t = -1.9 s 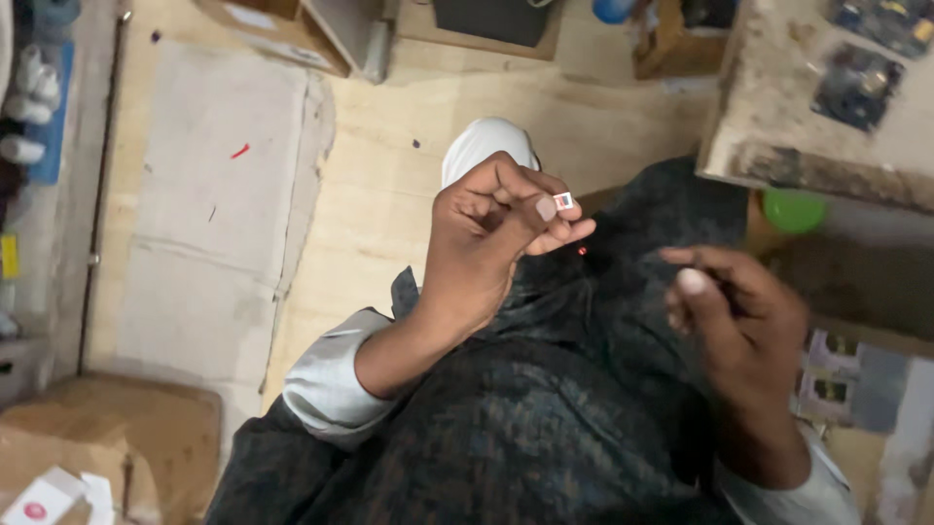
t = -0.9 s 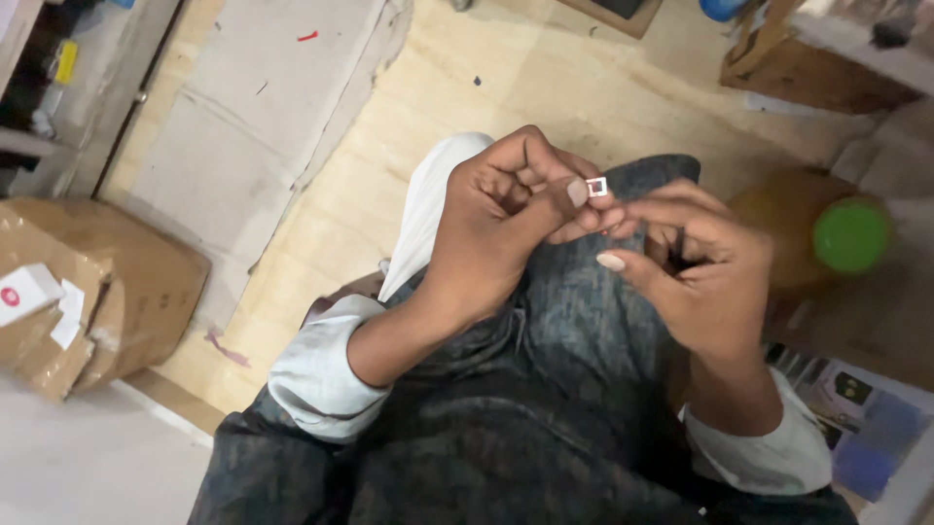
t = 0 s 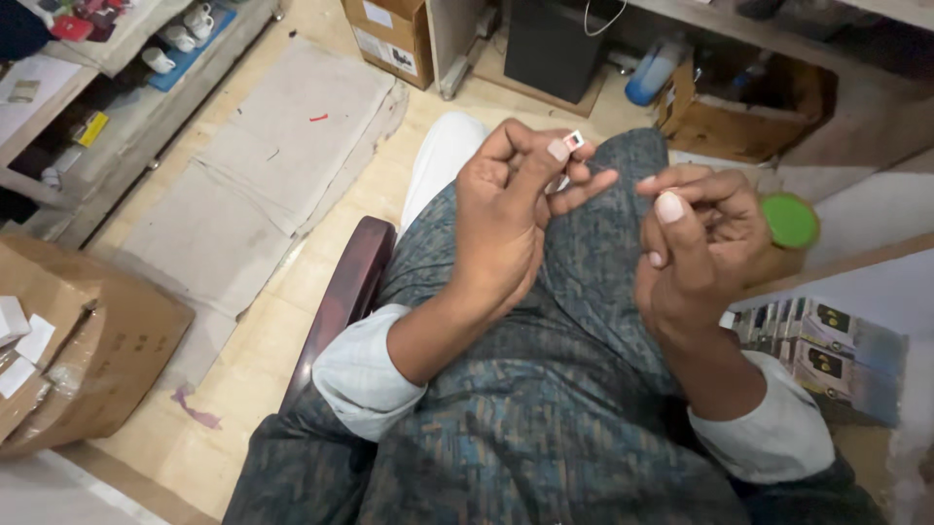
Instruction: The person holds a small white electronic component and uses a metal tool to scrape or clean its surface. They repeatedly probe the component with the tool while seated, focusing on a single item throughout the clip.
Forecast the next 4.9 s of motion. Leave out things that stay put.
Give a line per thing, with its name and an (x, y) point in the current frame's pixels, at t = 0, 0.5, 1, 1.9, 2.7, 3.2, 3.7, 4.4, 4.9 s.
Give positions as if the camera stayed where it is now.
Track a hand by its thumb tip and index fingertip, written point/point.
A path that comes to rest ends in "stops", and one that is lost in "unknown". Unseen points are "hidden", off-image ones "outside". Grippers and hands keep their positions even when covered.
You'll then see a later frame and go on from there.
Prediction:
small white electronic component: (574, 140) (548, 95) (473, 38) (433, 18) (431, 17) (441, 18) (420, 11) (403, 4) (443, 21)
left hand: (558, 144)/(557, 159) (534, 101)/(536, 116) (458, 43)/(463, 58) (413, 25)/(421, 38) (414, 24)/(416, 40) (423, 23)/(431, 36) (403, 19)/(414, 29) (387, 11)/(394, 29) (423, 23)/(426, 38)
right hand: (671, 197)/(680, 200) (601, 176)/(614, 166) (552, 120)/(557, 106) (511, 133)/(519, 121) (543, 112)/(550, 98) (554, 104)/(559, 83) (547, 105)/(555, 91) (547, 112)/(555, 96) outside

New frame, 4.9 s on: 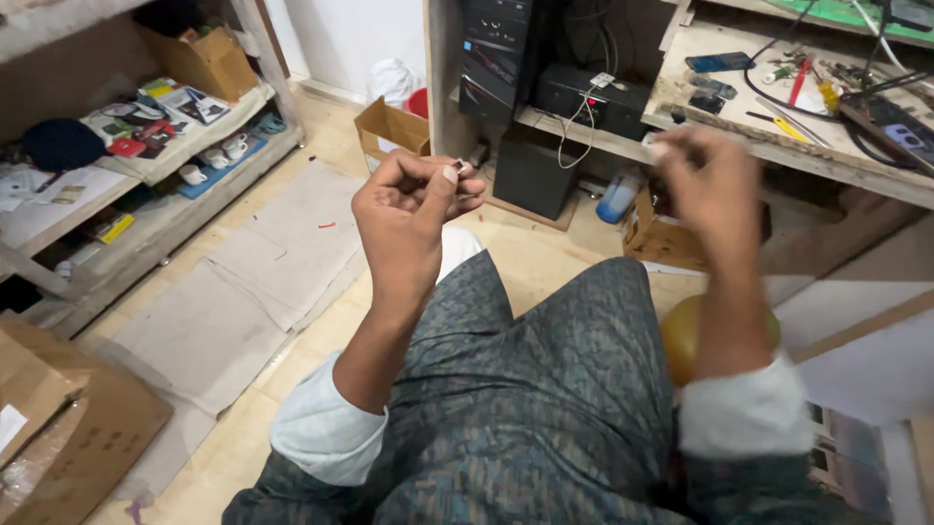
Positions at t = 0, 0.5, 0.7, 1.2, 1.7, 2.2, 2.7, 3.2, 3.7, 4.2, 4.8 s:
small white electronic component: (460, 166) (512, 188) (524, 198) (516, 192) (556, 241) (546, 215) (538, 203) (551, 212) (520, 181) (507, 177) (506, 179)
left hand: (446, 167)/(447, 176) (498, 189)/(498, 191) (509, 199)/(509, 202) (509, 196)/(502, 200) (544, 240)/(543, 243) (536, 217)/(533, 210) (526, 208)/(519, 205) (540, 215)/(539, 215) (510, 186)/(515, 189) (494, 183)/(503, 192) (499, 189)/(497, 197)
right hand: (657, 147)/(656, 133) (761, 84)/(760, 71) (671, 84)/(664, 73) (532, 228)/(534, 215) (565, 213)/(570, 200) (566, 225)/(570, 209) (552, 238)/(554, 223) (559, 222)/(556, 211) (541, 196)/(549, 181) (525, 209)/(535, 200) (526, 206)/(531, 194)

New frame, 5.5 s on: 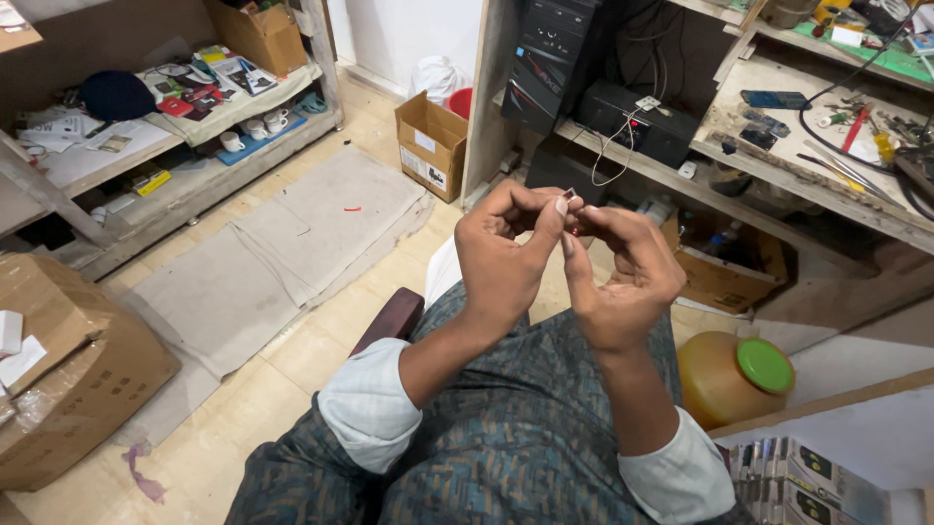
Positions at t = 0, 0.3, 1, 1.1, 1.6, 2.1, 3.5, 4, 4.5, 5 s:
small white electronic component: (569, 194) (570, 194) (566, 189) (567, 190) (573, 195) (564, 192) (550, 181) (546, 180) (536, 172) (530, 167)
left hand: (559, 203)/(554, 214) (561, 203)/(556, 210) (555, 196)/(551, 208) (557, 197)/(553, 208) (565, 205)/(557, 214) (552, 198)/(551, 206) (538, 184)/(543, 190) (535, 182)/(538, 188) (522, 177)/(529, 185) (518, 171)/(523, 179)
right hand: (571, 235)/(591, 209) (582, 227)/(593, 219) (582, 225)/(593, 218) (581, 224)/(593, 216) (586, 231)/(597, 226) (578, 233)/(585, 231) (568, 235)/(567, 234) (562, 246)/(563, 245) (580, 239)/(576, 223) (550, 251)/(553, 252)

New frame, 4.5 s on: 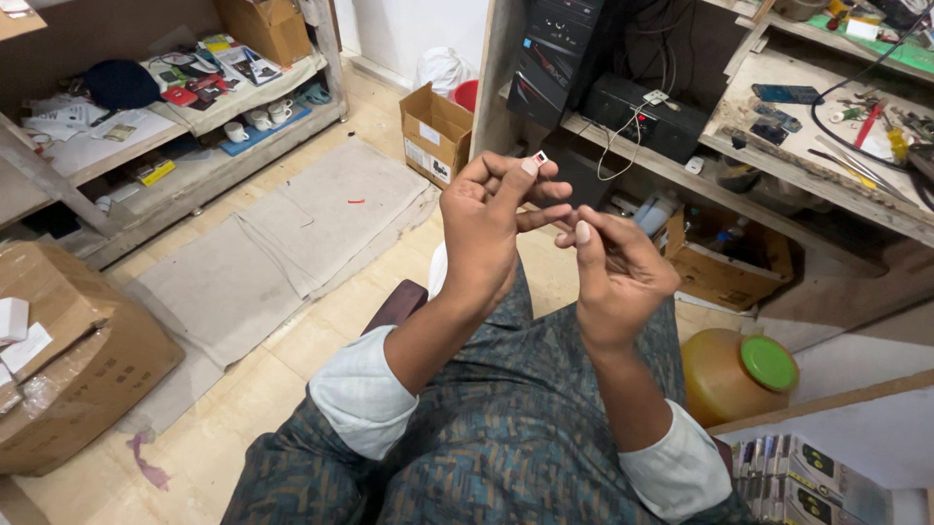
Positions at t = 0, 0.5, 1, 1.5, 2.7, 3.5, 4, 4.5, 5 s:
small white electronic component: (539, 157) (533, 152) (527, 149) (523, 149) (502, 139) (538, 158) (521, 147) (495, 135) (509, 144)
left hand: (525, 162)/(532, 172) (520, 156)/(525, 165) (515, 155)/(520, 160) (511, 154)/(516, 163) (488, 144)/(492, 160) (524, 165)/(527, 172) (505, 156)/(513, 159) (478, 144)/(485, 154) (492, 155)/(502, 161)
right hand: (584, 227)/(581, 210) (553, 239)/(556, 240) (550, 249)/(552, 247) (549, 244)/(548, 233) (539, 244)/(530, 237) (531, 261)/(531, 257) (537, 251)/(536, 247) (550, 243)/(546, 238) (582, 238)/(574, 235)

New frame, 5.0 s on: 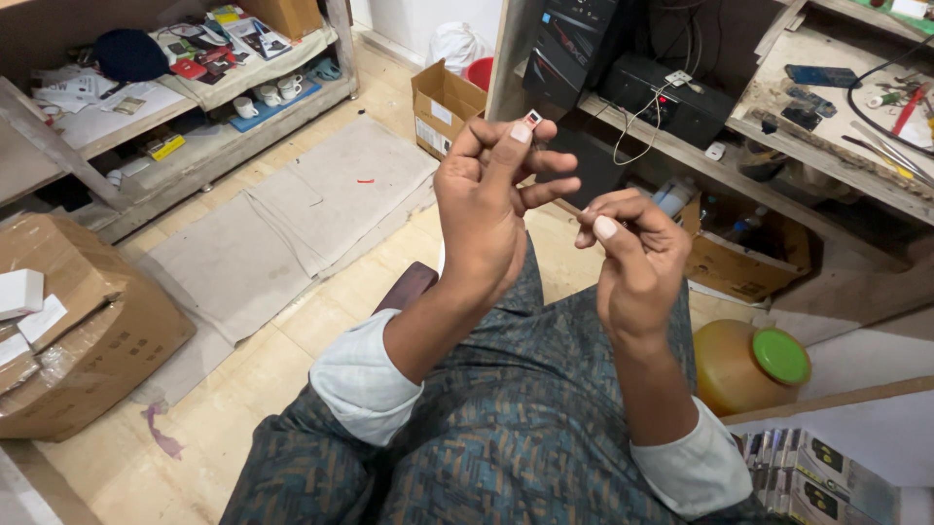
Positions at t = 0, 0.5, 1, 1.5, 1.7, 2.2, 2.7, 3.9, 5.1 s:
small white electronic component: (531, 120) (530, 128) (503, 125) (516, 144) (516, 153) (524, 154) (521, 157) (538, 130) (546, 134)
left hand: (514, 131)/(523, 139) (513, 138)/(514, 151) (490, 138)/(487, 151) (500, 161)/(492, 166) (500, 166)/(493, 177) (507, 165)/(503, 180) (505, 167)/(503, 182) (520, 144)/(521, 155) (530, 144)/(532, 156)
right hand: (603, 222)/(595, 219) (576, 234)/(568, 224) (535, 264)/(542, 240) (537, 257)/(542, 237) (539, 258)/(543, 247) (554, 256)/(558, 237) (554, 250)/(552, 236) (555, 236)/(565, 225) (589, 232)/(593, 222)

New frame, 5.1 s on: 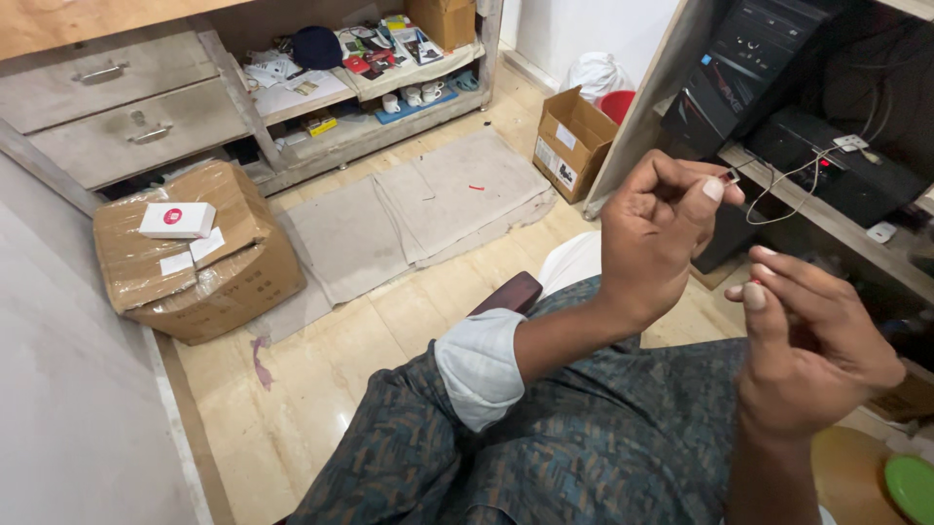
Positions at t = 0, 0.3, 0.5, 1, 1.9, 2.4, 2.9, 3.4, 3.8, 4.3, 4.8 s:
small white electronic component: (730, 176) (737, 180) (728, 174) (741, 183) (696, 160) (689, 155) (694, 144) (705, 146) (727, 160) (750, 198) (787, 256)
left hand: (709, 184)/(706, 195) (715, 188)/(713, 202) (708, 181)/(703, 201) (721, 188)/(717, 199) (676, 171)/(670, 187) (668, 162)/(659, 179) (670, 147)/(673, 161) (690, 147)/(692, 152) (710, 164)/(713, 166) (730, 200)/(722, 206) (767, 257)/(761, 253)
right hand: (756, 284)/(764, 275) (764, 286)/(773, 280) (742, 278)/(752, 280) (711, 311)/(726, 298) (703, 295)/(706, 276) (666, 302)/(655, 284) (768, 280)/(752, 261) (796, 298)/(786, 286) (810, 313)/(802, 297) (807, 315)/(788, 282) (775, 302)/(768, 275)

